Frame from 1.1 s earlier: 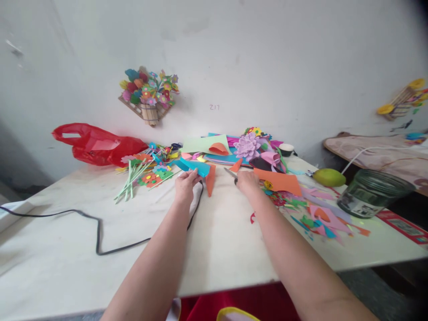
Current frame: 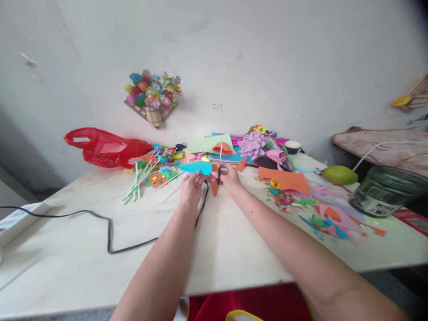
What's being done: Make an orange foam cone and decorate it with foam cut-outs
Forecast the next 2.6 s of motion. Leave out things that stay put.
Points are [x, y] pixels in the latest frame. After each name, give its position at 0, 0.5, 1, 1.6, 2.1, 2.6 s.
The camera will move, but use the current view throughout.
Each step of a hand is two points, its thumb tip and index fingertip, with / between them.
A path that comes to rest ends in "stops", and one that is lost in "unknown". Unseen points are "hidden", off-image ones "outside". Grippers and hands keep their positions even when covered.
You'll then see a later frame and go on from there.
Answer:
blue foam sheet: [198, 168] [199, 169] [194, 167] [189, 167] [192, 168] [192, 170]
black-handled scissors: [219, 170] [215, 170] [214, 177] stops
left hand: [201, 172]/[194, 175] [204, 173]/[199, 176] [195, 167]/[192, 172] [190, 169]/[189, 168] [196, 170]/[195, 170] [199, 171]/[199, 170]
right hand: [211, 173]/[218, 168] [211, 174]/[215, 167] [208, 178]/[210, 179] [210, 181]/[214, 189] [206, 181]/[211, 187] [208, 178]/[213, 185]

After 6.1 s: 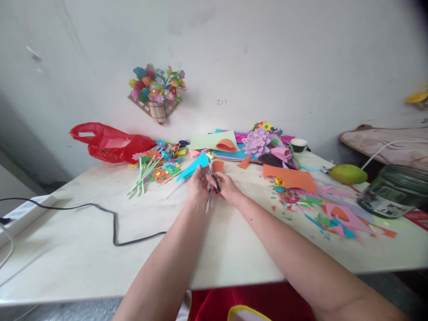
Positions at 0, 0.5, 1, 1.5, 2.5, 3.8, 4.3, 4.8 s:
left hand: [200, 166]/[201, 166] [198, 166]/[198, 166] [197, 165]/[196, 168] [196, 165]/[196, 168] [193, 163]/[192, 169] [188, 164]/[190, 166] stops
right hand: [205, 177]/[210, 181] [205, 179]/[209, 182] [205, 180]/[210, 184] [206, 180]/[209, 184] [205, 182]/[211, 186] [206, 185]/[213, 190] stops

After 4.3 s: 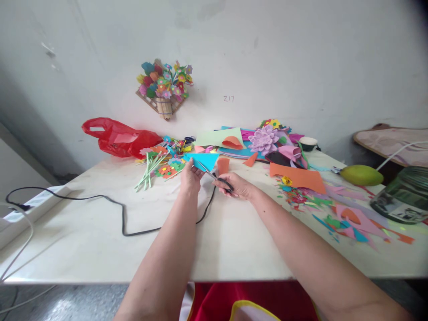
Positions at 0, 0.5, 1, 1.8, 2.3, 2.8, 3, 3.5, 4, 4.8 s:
blue foam sheet: [205, 161] [206, 162] [207, 162] [208, 164] [209, 164] [211, 165] stops

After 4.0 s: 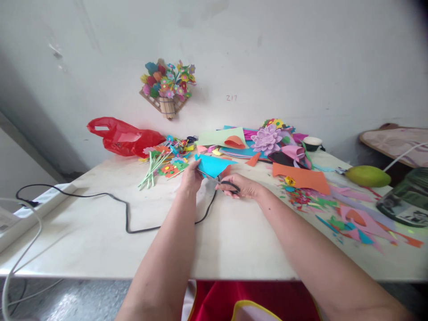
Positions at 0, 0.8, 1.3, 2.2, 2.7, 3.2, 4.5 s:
blue foam sheet: [214, 165] [215, 166] [215, 166] [205, 161] [200, 152] hidden [187, 168]
black-handled scissors: [221, 182] [221, 182] [221, 182] [250, 171] [256, 179] stops
small blue foam cut-out: hidden hidden hidden hidden [206, 187] hidden [218, 172]
left hand: [201, 160]/[200, 161] [203, 159]/[200, 160] [203, 160]/[200, 161] [194, 155]/[194, 160] [188, 156]/[184, 160] unknown
right hand: [216, 188]/[217, 191] [217, 188]/[218, 191] [219, 189]/[218, 191] [240, 175]/[246, 172] [226, 175]/[224, 178] [208, 185]/[204, 187] [221, 171]/[217, 172]

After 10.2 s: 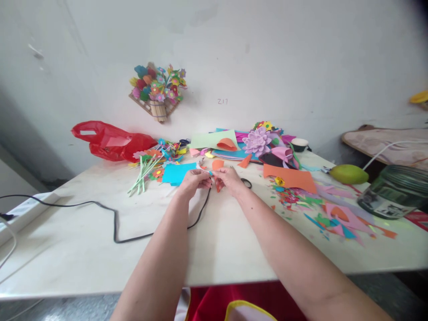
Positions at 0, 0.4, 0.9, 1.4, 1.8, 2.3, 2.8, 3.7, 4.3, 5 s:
left hand: [212, 174]/[209, 177] [207, 171]/[209, 173] [211, 171]/[208, 174] [210, 171]/[208, 173] [209, 171]/[208, 173] [211, 174]/[209, 177] [211, 173]/[209, 174] [208, 169]/[205, 172] [209, 168]/[206, 172] [206, 172]/[206, 166]

